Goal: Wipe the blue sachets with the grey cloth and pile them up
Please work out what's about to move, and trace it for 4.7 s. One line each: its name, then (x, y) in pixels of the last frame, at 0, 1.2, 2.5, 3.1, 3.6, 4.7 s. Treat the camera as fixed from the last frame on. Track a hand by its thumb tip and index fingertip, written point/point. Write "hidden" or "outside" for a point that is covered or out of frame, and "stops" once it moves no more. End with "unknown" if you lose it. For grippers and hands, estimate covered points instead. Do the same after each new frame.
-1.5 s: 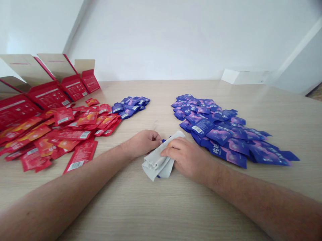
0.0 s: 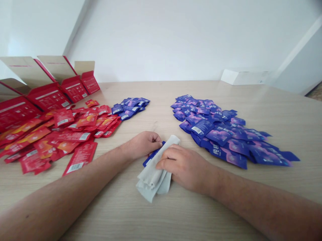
grey cloth: (157, 171) (157, 169) (159, 163) (155, 176) (156, 171) (159, 167)
right hand: (166, 168)/(158, 168) (167, 167)/(159, 167) (170, 163)/(160, 163) (165, 173)/(157, 173) (165, 170)/(159, 169) (170, 162)/(161, 163)

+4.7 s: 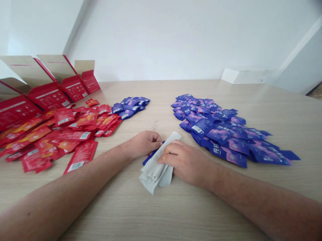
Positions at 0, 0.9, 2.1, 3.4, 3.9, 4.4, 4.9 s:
grey cloth: (159, 165) (163, 156) (161, 160) (162, 157) (160, 163) (161, 158) (161, 157)
blue sachet: (152, 157) (155, 166) (156, 156) (155, 167) (153, 155) (154, 169) (159, 160)
right hand: (170, 161)/(161, 161) (174, 155)/(163, 154) (173, 158)/(163, 156) (174, 155)/(164, 153) (172, 160)/(162, 160) (173, 156)/(163, 154) (171, 159)/(160, 157)

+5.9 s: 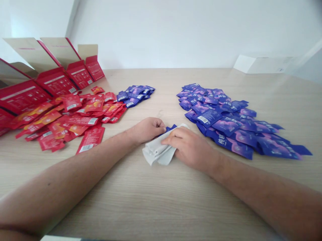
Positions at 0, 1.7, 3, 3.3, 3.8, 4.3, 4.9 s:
grey cloth: (161, 148) (170, 151) (179, 154) (177, 156) (173, 132) (166, 141) (162, 149)
blue sachet: (165, 133) (125, 92) hidden hidden hidden hidden hidden
blue sachet: hidden hidden (200, 102) (183, 105) (161, 143) (163, 139) (157, 138)
left hand: (167, 131)/(164, 134) (131, 80)/(128, 82) (203, 101)/(196, 102) (183, 104)/(177, 106) (166, 136)/(164, 137) (163, 131)/(162, 137) (164, 131)/(163, 135)
right hand: (173, 147)/(162, 145) (182, 146)/(170, 143) (189, 149)/(179, 147) (186, 150)/(176, 148) (187, 130)/(176, 124) (176, 138)/(166, 136) (173, 144)/(163, 142)

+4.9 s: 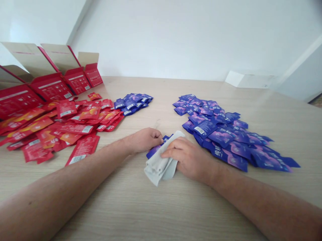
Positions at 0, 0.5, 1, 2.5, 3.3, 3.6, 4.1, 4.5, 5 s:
grey cloth: (162, 162) (162, 160) (166, 153) (163, 163) (165, 157) (162, 168) (165, 156) stops
blue sachet: (156, 150) (160, 147) (164, 150) (159, 149) (161, 148) (159, 150) (161, 148) stops

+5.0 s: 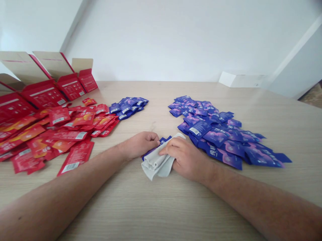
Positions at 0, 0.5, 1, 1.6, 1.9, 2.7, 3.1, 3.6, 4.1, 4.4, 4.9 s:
grey cloth: (159, 160) (157, 168) (159, 159) (157, 168) (160, 159) (158, 164) (157, 168) (157, 165) (161, 157) stops

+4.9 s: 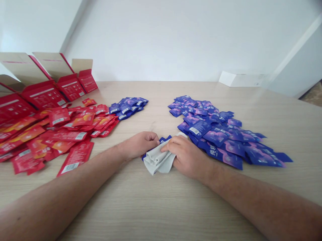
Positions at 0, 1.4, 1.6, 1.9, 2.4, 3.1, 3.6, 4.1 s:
grey cloth: (160, 157) hidden (148, 201) (163, 152) (157, 165) (156, 164) (156, 165) (161, 156)
blue sachet: (156, 153) (154, 156) (159, 155) (158, 161) (154, 150) (152, 150) (152, 151) (156, 155)

